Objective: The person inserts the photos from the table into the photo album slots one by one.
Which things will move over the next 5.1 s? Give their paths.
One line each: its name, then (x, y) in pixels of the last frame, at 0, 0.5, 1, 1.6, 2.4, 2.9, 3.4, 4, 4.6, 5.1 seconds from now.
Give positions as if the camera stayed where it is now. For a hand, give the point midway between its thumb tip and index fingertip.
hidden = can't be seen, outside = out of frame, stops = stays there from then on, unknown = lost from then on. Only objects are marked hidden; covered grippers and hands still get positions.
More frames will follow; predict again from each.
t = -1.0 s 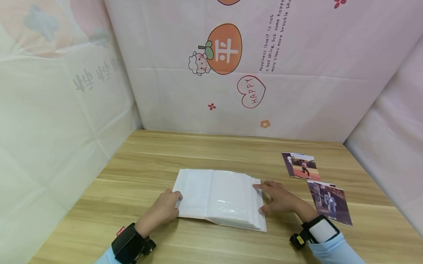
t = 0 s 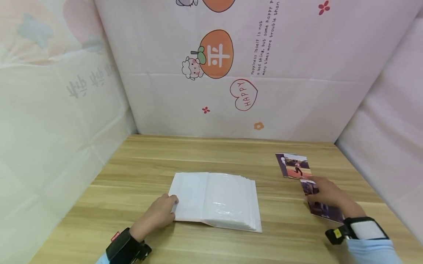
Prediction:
photo of person in blue outfit: (322, 205) (322, 201) (321, 202) (319, 199) (299, 180) (266, 174) (240, 168) (217, 154) (210, 154) (210, 153)
right hand: (310, 189) (327, 193) (328, 191) (329, 183) (313, 166) (281, 160) (255, 156) (238, 151) (231, 152) (231, 152)

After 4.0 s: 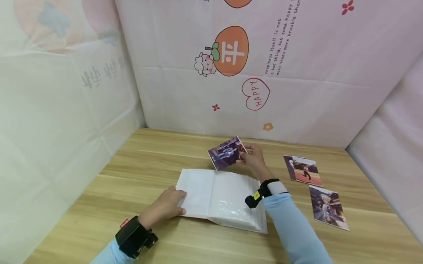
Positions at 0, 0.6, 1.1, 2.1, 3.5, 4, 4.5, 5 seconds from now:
photo of person in blue outfit: (227, 153) (220, 153) (221, 152) (221, 152) (217, 153) (208, 157) stops
right hand: (246, 151) (239, 152) (240, 151) (239, 148) (234, 148) (229, 153) stops

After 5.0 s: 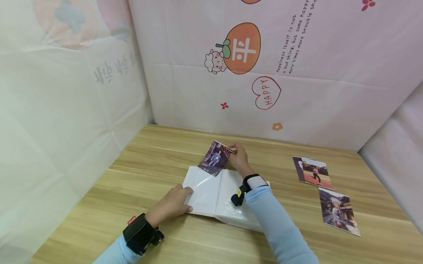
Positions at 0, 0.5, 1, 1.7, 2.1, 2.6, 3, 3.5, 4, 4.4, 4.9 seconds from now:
photo of person in blue outfit: (215, 158) (216, 159) (213, 160) (210, 170) (208, 173) (207, 178) (205, 184) (204, 188) stops
right hand: (234, 152) (235, 154) (231, 153) (225, 160) (224, 162) (221, 165) (219, 169) (217, 173) (218, 172) (229, 169) (247, 187)

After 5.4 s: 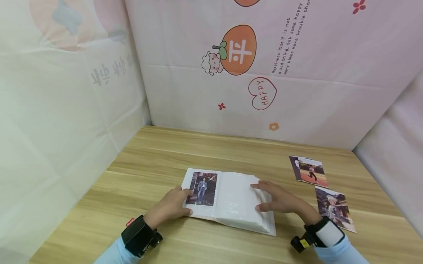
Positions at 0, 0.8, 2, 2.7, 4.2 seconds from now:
left hand: (196, 203) (198, 203) (230, 221) stops
right hand: (258, 197) (259, 203) (259, 203) (276, 194) unknown

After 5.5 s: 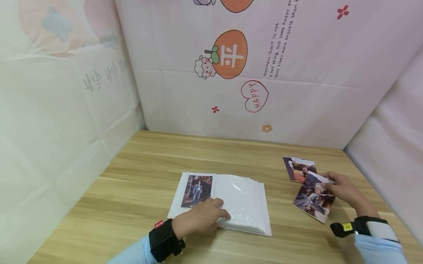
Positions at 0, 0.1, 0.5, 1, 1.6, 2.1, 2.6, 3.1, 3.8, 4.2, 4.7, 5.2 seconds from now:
photo of white-haired person: (315, 197) (312, 195) (298, 186) (277, 177) (267, 171) (264, 165) (250, 159) (240, 156) (241, 162) (239, 165) (238, 167) (237, 169)
left hand: (226, 222) (226, 222) (227, 222) (229, 222) (231, 221) (233, 218) stops
right hand: (324, 181) (320, 178) (305, 168) (285, 161) (275, 156) (272, 150) (261, 145) (253, 144) (250, 149) (247, 151) (245, 152) (243, 154)

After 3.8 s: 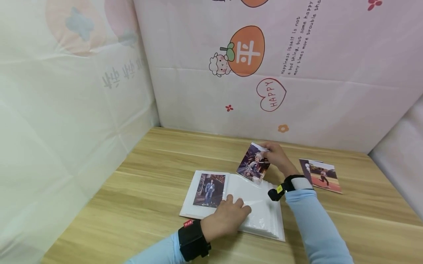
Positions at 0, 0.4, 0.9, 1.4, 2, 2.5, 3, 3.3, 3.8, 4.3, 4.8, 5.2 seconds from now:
photo of white-haired person: (254, 163) (253, 166) (252, 168) (251, 170) (250, 179) (249, 184) (248, 189) (248, 192) (248, 194) stops
right hand: (265, 150) (262, 151) (259, 152) (257, 154) (253, 163) (250, 169) (249, 172) (249, 174) (248, 178) stops

